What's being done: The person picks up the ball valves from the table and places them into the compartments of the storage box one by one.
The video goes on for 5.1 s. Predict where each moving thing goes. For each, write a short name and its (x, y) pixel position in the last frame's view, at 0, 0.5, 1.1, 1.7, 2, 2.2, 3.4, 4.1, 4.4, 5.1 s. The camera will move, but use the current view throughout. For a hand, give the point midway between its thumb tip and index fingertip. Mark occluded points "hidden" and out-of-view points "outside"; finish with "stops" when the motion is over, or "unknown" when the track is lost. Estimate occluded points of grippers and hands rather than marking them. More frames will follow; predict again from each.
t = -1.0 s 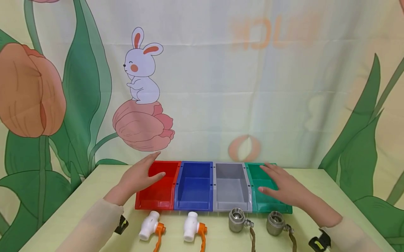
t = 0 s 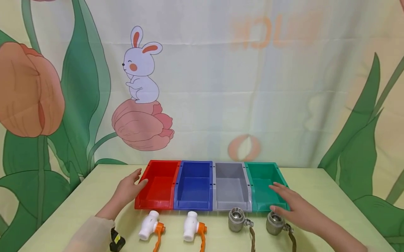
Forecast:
steel ball valve with brown handle: (276, 223) (276, 223) (276, 223) (276, 223) (276, 223) (276, 222) (277, 223) (275, 224) (277, 223) (279, 215)
left hand: (146, 170) (145, 174) (146, 176) stops
right hand: (256, 189) (266, 200) (273, 211) (272, 215) (271, 216) (270, 215) (269, 218) (268, 219) (269, 217) (272, 210)

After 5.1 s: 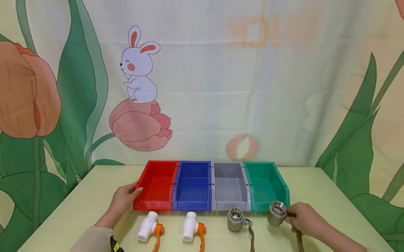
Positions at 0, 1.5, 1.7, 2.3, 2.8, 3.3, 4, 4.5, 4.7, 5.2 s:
steel ball valve with brown handle: (278, 214) (276, 191) (276, 188) (274, 178) (272, 171) (270, 165) (263, 165) (260, 165) (259, 166) (257, 168)
right hand: (271, 210) (270, 189) (270, 184) (268, 176) (266, 170) (263, 164) (256, 164) (253, 164) (253, 165) (251, 166)

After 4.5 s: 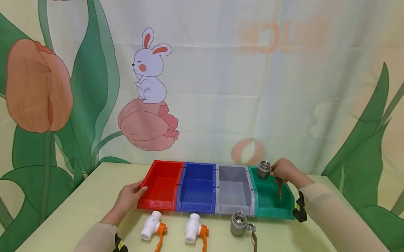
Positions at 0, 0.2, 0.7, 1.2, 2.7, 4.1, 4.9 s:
steel ball valve with brown handle: (265, 170) (265, 171) (262, 172) (261, 173) (259, 174) (259, 180) (259, 181)
right hand: (258, 169) (258, 169) (256, 171) (255, 172) (253, 172) (254, 177) (253, 178)

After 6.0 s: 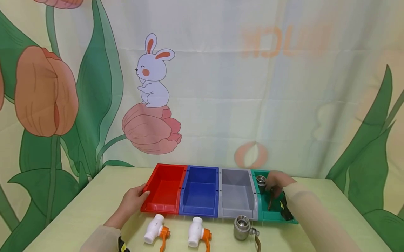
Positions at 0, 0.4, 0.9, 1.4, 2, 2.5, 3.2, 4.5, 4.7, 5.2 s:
right hand: (257, 182) (258, 175) (259, 172) (257, 176) (253, 196) (247, 214) (240, 224) stops

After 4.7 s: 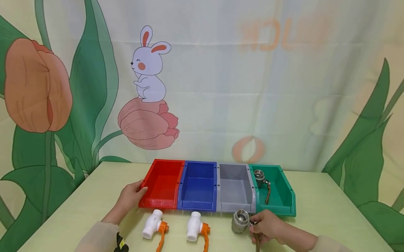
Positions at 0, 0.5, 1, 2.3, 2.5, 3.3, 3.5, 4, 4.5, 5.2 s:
steel ball valve with brown handle: (241, 222) (242, 223) (242, 223) (239, 202) (238, 196) (237, 177) (237, 172) (236, 164) (233, 160) (230, 164)
right hand: (239, 216) (239, 217) (240, 217) (238, 196) (237, 191) (235, 174) (235, 170) (235, 163) (232, 160) (229, 162)

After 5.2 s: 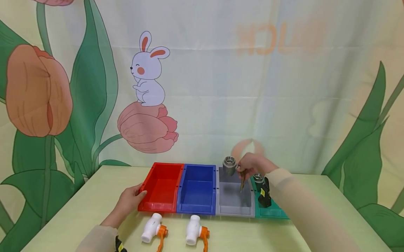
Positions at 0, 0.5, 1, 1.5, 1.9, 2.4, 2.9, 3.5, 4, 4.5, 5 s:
steel ball valve with brown handle: (230, 167) (228, 170) (226, 172) (226, 172) (226, 174) (225, 175) (225, 178) (226, 180) stops
right hand: (228, 165) (227, 168) (225, 170) (225, 170) (224, 172) (224, 175) (225, 176) stops

